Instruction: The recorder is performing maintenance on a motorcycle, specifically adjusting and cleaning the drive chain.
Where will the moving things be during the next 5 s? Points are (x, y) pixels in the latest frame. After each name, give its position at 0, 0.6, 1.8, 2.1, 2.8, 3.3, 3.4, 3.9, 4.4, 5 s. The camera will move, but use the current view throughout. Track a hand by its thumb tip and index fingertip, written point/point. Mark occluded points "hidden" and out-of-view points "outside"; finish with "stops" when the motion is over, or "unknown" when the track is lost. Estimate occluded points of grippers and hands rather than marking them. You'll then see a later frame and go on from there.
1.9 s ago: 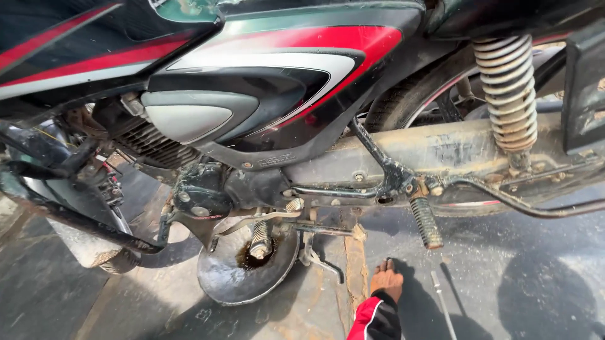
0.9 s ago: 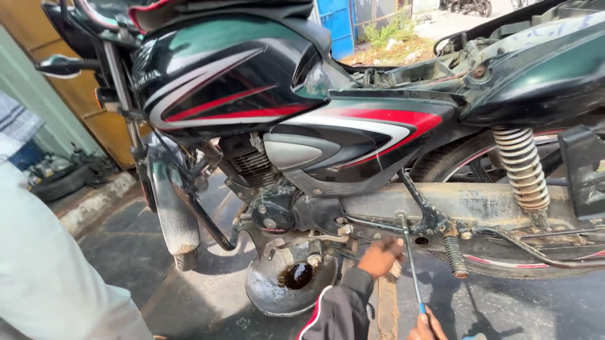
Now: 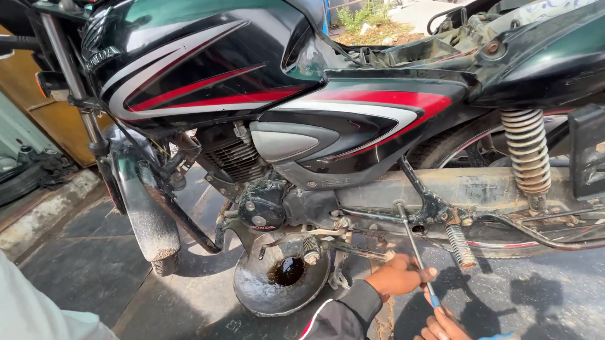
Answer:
blue T-handle socket wrench: (423, 277) (434, 270) (444, 280) (437, 286) outside (587, 323) (583, 318) (550, 305) (567, 313) (572, 308)
left hand: (429, 265)/(422, 266) (443, 270)/(444, 287) (416, 231)/(417, 239) (410, 204)/(403, 214) (387, 210)/(397, 218) (443, 259)/(449, 269) (466, 268)/(472, 278) (540, 315)/(541, 320) (556, 306)/(565, 317) (573, 305)/(573, 316)
right hand: (431, 312)/(423, 296) (440, 331)/(473, 311) (461, 330)/(467, 311) (450, 333)/(459, 301) outside (592, 334)/(587, 332) (590, 328)/(584, 327) (573, 319)/(563, 314) (585, 332)/(576, 330) outside

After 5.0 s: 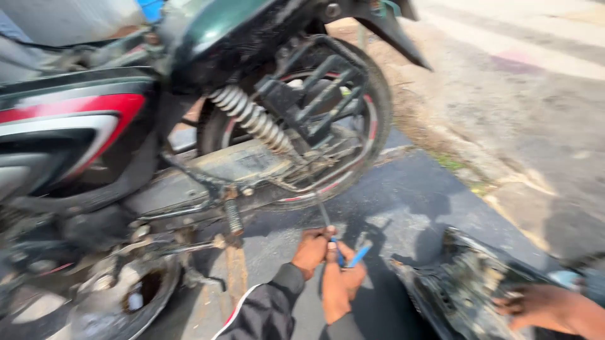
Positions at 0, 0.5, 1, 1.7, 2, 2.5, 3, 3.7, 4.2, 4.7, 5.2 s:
blue T-handle socket wrench: (330, 231) (339, 222) (330, 229) (328, 235) (332, 234) stops
left hand: (328, 230)/(335, 237) (338, 222)/(337, 236) (337, 228)/(337, 241) (341, 235)/(334, 245) (347, 239)/(342, 246) (345, 235)/(340, 245) (347, 234)/(341, 245) (348, 230)/(350, 243) (347, 231)/(346, 244) (341, 227)/(346, 241) (338, 224)/(343, 239)
right hand: (363, 245)/(365, 243) (514, 216)/(515, 206) (344, 259)/(339, 232) (339, 266)/(353, 252) (339, 274)/(336, 267) (342, 271)/(339, 263) (343, 270)/(349, 259) (351, 276)/(342, 267) (349, 271)/(347, 267) (348, 274)/(358, 266) (362, 268)/(340, 282)

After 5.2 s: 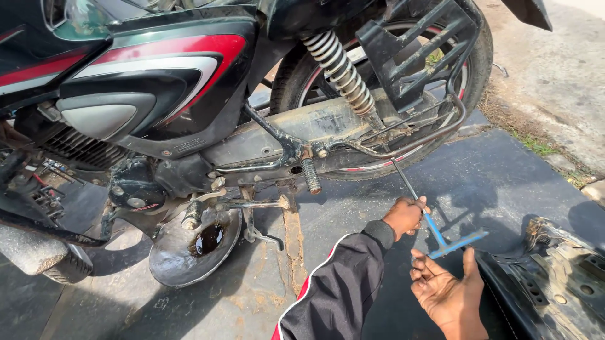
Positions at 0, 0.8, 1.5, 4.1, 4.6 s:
blue T-handle socket wrench: (421, 206) (421, 204) (425, 208) (472, 211) (445, 203)
lower metal chain cover: (329, 166) (329, 166) (329, 166) (339, 175) (335, 179)
left hand: (425, 197)/(428, 214) (423, 191)/(426, 208) (423, 188)/(426, 205) (394, 153)/(399, 154) (395, 152)/(392, 153)
right hand: (453, 246)/(422, 257) (442, 253)/(456, 251) (456, 247)/(457, 242) (479, 246)/(475, 237) (462, 227)/(460, 216)

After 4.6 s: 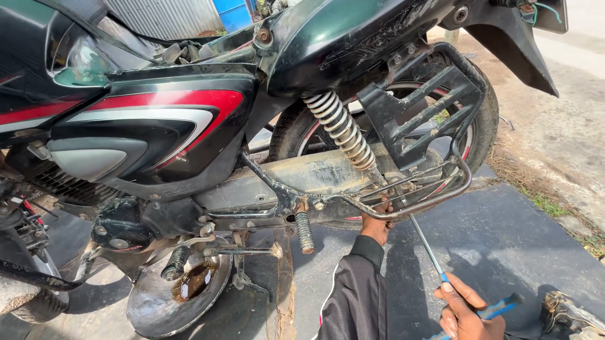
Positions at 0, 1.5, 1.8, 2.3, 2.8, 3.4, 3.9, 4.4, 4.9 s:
blue T-handle socket wrench: (435, 263) (430, 259) (435, 259) (424, 229) (427, 242) (422, 245) (430, 242) (430, 248) (427, 242)
lower metal chain cover: (323, 223) (322, 230) (323, 237) (315, 227) stops
left hand: (387, 200)/(384, 201) (388, 200)/(396, 203) (395, 223)/(400, 230) (487, 261)/(450, 252) (521, 288)/(486, 280) (400, 281)/(388, 277) (443, 247)/(442, 264) (443, 253)/(442, 267) (445, 244)/(444, 259)
right hand: (451, 292)/(449, 279) (441, 280)/(434, 271) (445, 278)/(436, 270) (456, 252)/(439, 240) (442, 281)/(440, 265) (445, 282)/(440, 253) (454, 287)/(478, 273) (428, 290)/(451, 280) (449, 289)/(450, 288)

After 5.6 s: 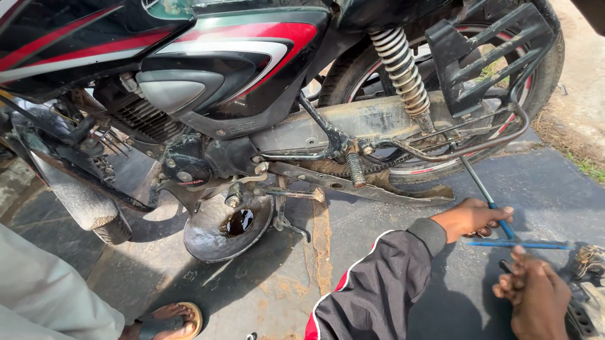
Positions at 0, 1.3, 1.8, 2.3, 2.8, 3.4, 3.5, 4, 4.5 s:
blue T-handle socket wrench: (488, 198) (496, 201) (503, 204) (497, 201) (489, 198) (494, 199) (495, 194) (497, 199) (501, 192)
left hand: (511, 211)/(509, 224) (515, 204)/(510, 220) (517, 203)/(513, 220) (510, 199)/(508, 218) (506, 197)/(507, 216) (505, 194)/(509, 214) (506, 194)/(510, 213) (506, 191)/(510, 210) (504, 182)/(510, 202)
right hand: (523, 253)/(524, 254) (515, 253)/(525, 244) (518, 249)/(521, 238) (516, 246)/(531, 231) (517, 252)/(507, 246) (518, 247)/(535, 243) (520, 243)/(544, 240) (531, 247)/(482, 258) (530, 237)/(534, 221)

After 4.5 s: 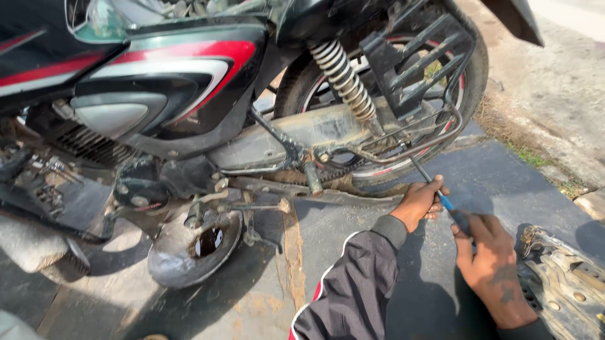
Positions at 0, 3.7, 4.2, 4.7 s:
blue T-handle socket wrench: (434, 187) hidden hidden (371, 280)
lower metal chain cover: (321, 195) (321, 195) (321, 195) (280, 207)
left hand: (438, 177)/(445, 195) (387, 149)/(398, 151) (387, 152)/(396, 154) (366, 199)/(366, 207)

